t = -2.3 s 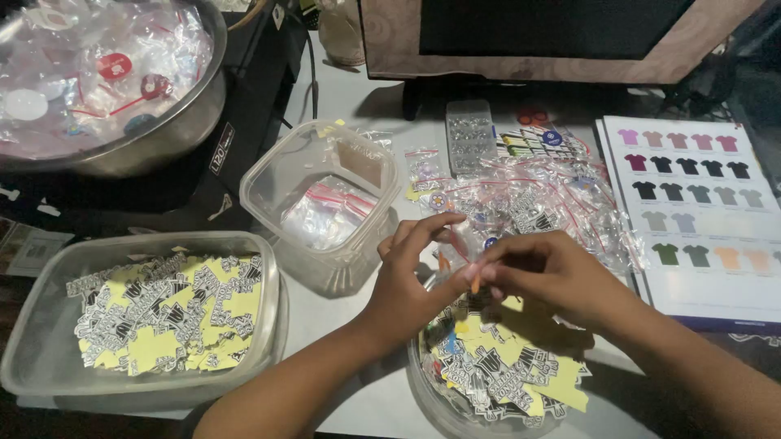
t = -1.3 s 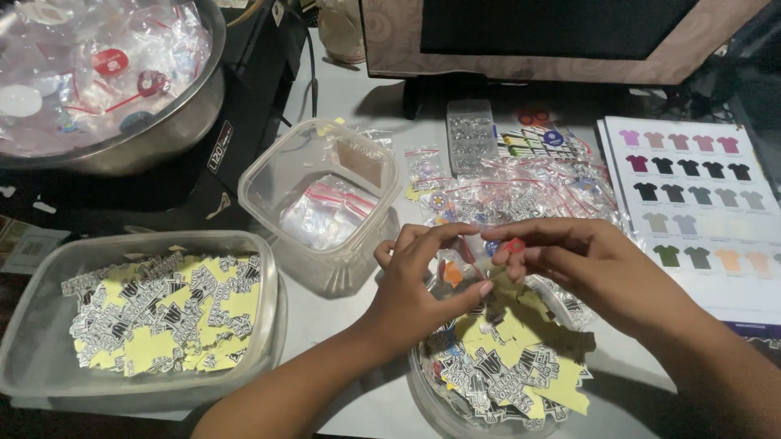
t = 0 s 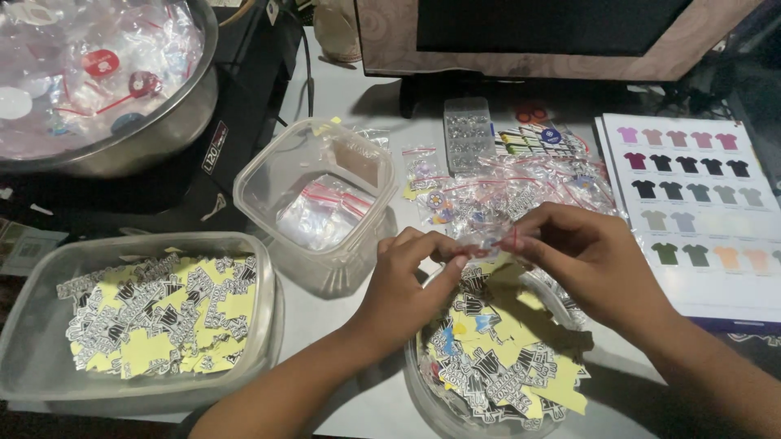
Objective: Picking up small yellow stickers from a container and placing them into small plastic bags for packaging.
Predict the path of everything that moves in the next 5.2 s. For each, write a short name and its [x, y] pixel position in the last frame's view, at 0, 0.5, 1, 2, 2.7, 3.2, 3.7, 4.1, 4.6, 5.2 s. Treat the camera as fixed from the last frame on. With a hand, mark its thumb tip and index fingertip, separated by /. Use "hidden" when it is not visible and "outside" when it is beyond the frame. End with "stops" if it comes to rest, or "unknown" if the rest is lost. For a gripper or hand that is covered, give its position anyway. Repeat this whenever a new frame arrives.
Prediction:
small zip bag with colourful pieces: [476, 259] [473, 254] [464, 275] [459, 276] [456, 279] [457, 277] [457, 277] [456, 277] [455, 266] [458, 276]
small red piece: [504, 245] [485, 268] [461, 292] [461, 289] [456, 291] [457, 290] [458, 289] [455, 289] [450, 279] [450, 290]
small blue piece: [483, 323] [483, 323] [483, 323] hidden hidden hidden hidden hidden hidden [492, 261]
left hand: [463, 264]/[463, 257] [476, 276]/[466, 227] [495, 309]/[478, 243] [472, 293]/[459, 259] [475, 292]/[458, 260] [475, 290]/[456, 259] [476, 291]/[455, 260] [475, 291]/[456, 259] [473, 289]/[463, 235] [490, 301]/[474, 254]
right hand: [508, 250]/[507, 248] [503, 264]/[495, 242] [482, 274]/[487, 245] [462, 311]/[475, 315] [451, 352]/[467, 352] [465, 354]/[494, 356] [452, 345]/[459, 343] [461, 346]/[475, 351] [478, 310]/[471, 300] [498, 274]/[496, 263]

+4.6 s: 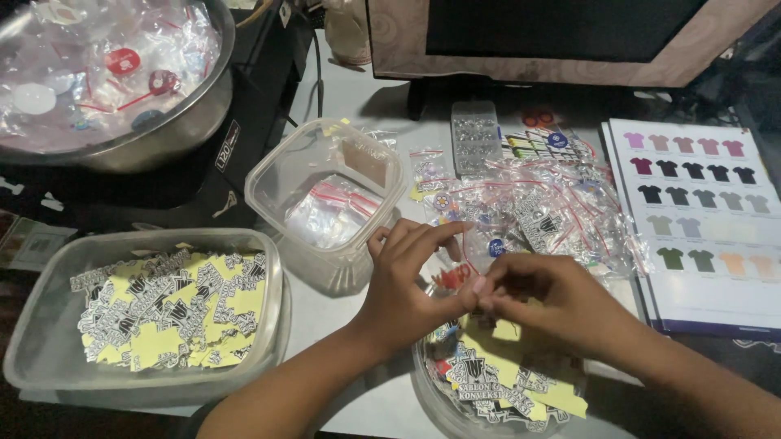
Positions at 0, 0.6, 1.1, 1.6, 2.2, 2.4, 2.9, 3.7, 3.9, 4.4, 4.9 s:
small zip bag with colourful pieces: [461, 265] [464, 275] [452, 266] [453, 259] [453, 256] [451, 258] [463, 280] [462, 277] [467, 272] [442, 255] [446, 263]
small blue piece: hidden [499, 259] hidden hidden [452, 271] [448, 272] hidden hidden hidden hidden hidden
small light blue piece: hidden hidden hidden hidden hidden [499, 269] [489, 271] [451, 280] hidden hidden hidden
small red piece: [442, 367] [442, 367] [442, 367] [442, 367] [442, 367] [442, 367] [442, 367] [442, 367] [442, 367] [442, 367] [456, 338]
left hand: [479, 288]/[470, 234] [495, 300]/[481, 253] [475, 275]/[464, 240] [475, 273]/[470, 228] [476, 272]/[467, 223] [476, 275]/[463, 229] [497, 305]/[480, 254] [493, 301]/[480, 256] [497, 301]/[484, 238] [459, 258]/[457, 216] [473, 269]/[468, 232]
right hand: [484, 309]/[477, 299] [504, 273]/[502, 262] [477, 316]/[473, 315] [465, 343]/[464, 335] [465, 339]/[465, 337] [510, 284]/[499, 267] [498, 280]/[494, 267] [499, 282]/[469, 273] [494, 279]/[473, 268] [465, 327]/[459, 320] [440, 365]/[439, 349]

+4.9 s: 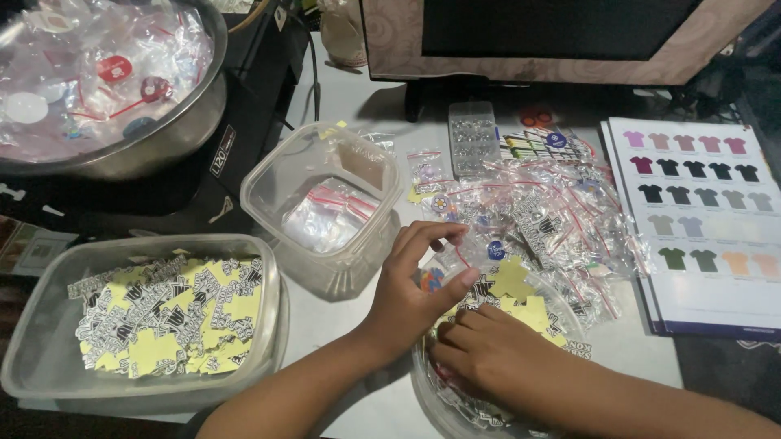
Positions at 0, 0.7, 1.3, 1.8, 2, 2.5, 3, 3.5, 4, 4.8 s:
small zip bag with colourful pieces: [443, 266] [445, 264] [464, 273] [465, 278] [464, 277] [466, 278] [461, 266] [450, 260] [430, 241] [424, 239]
small red piece: [457, 342] [477, 297] [509, 251] [499, 260] [495, 263] [486, 271] [469, 279] [433, 271] hidden hidden
left hand: [471, 272]/[465, 234] [471, 268]/[465, 231] [494, 294]/[483, 244] [498, 301]/[484, 249] [496, 300]/[483, 247] [496, 302]/[479, 246] [474, 276]/[474, 237] [466, 276]/[466, 229] [435, 268]/[434, 216] [434, 258]/[428, 214]
right hand: [440, 368]/[439, 352] [470, 307]/[470, 304] [503, 262]/[507, 252] [502, 267]/[503, 261] [503, 265]/[503, 262] [501, 273]/[483, 273] [504, 267]/[487, 262] [510, 267]/[494, 252] [449, 348]/[471, 349] [446, 328]/[457, 328]

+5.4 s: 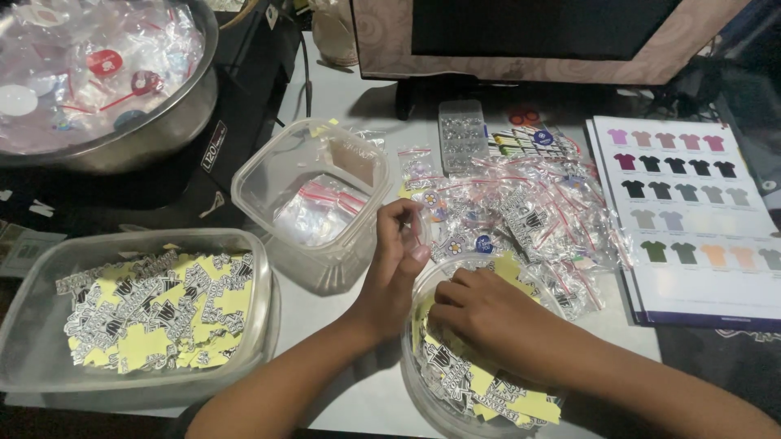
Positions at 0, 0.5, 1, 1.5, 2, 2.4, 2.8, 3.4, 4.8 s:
small zip bag with colourful pieces: [412, 232] [412, 232] [442, 256] [453, 271] [454, 276] [450, 275] [460, 271] [490, 254] [558, 216]
small green piece: hidden hidden [486, 239] [482, 261] [448, 283] [441, 287] hidden hidden hidden
left hand: [421, 250]/[421, 210] [424, 251]/[418, 210] [468, 279]/[451, 222] [486, 295]/[469, 239] [487, 297]/[462, 251] [486, 296]/[461, 250] [450, 258]/[474, 275] [472, 276]/[458, 292] [434, 331]/[444, 316]
right hand: [443, 330]/[445, 325] [458, 293]/[449, 294] [492, 247]/[491, 228] [480, 266]/[481, 256] [487, 261]/[501, 251] [504, 245]/[493, 247] [486, 273]/[482, 260] [507, 269]/[508, 250] [544, 264]/[551, 251]

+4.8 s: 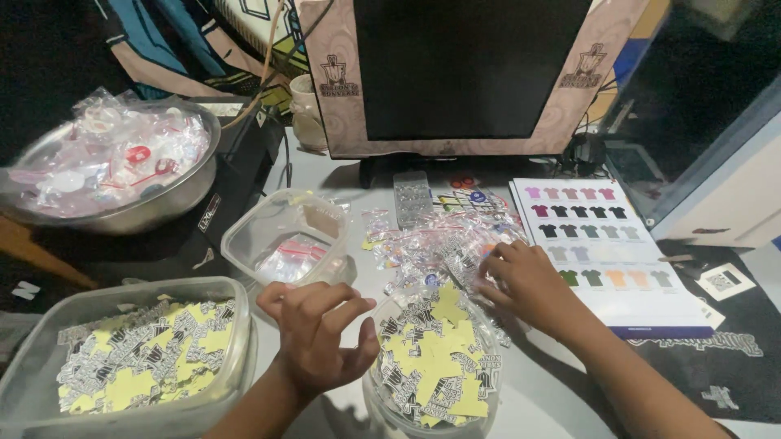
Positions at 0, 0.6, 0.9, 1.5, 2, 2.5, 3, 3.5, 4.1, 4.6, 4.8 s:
empty clear zip bag with red strip: hidden hidden hidden [301, 251] [305, 232] [370, 244] [385, 247] [405, 248] [412, 263] [417, 258] [421, 253]
left hand: [364, 319]/[368, 305] [331, 229]/[324, 212] [294, 247]/[289, 235] [302, 265]/[308, 255] [288, 227]/[307, 206] [392, 267]/[372, 233] [404, 252]/[382, 237] [401, 263]/[392, 259] [408, 275]/[404, 262] [397, 257]/[401, 251] [397, 258]/[402, 250]
right hand: [476, 291]/[482, 282] [479, 269]/[474, 247] [491, 261]/[489, 234] [488, 260]/[494, 231] [485, 266]/[490, 235] [471, 276]/[475, 245] [468, 268]/[474, 247] [414, 249]/[415, 229] [423, 268]/[423, 256] [431, 258]/[428, 249] [435, 253]/[433, 245]

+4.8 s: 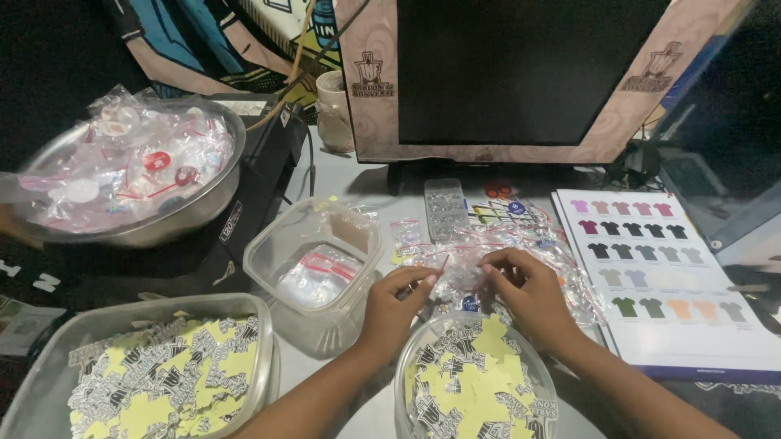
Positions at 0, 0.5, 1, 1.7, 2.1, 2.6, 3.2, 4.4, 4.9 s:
empty clear zip bag with red strip: [461, 276] [464, 270] [450, 284] [448, 305] [458, 304] [455, 321] [457, 321] [451, 296] [450, 311]
left hand: [435, 280]/[441, 272] [436, 281]/[436, 270] [453, 291]/[441, 286] [450, 305]/[442, 311] [454, 311]/[454, 309] [453, 320]/[448, 322] [452, 329]/[440, 332] [472, 331]/[442, 259] [474, 337]/[459, 290]
right hand: [476, 276]/[474, 265] [488, 271]/[491, 251] [444, 302]/[453, 282] [456, 305]/[456, 304] [460, 305]/[462, 315] [462, 320]/[473, 327] [471, 325]/[483, 334] [481, 292]/[478, 276] [475, 317]/[472, 306]

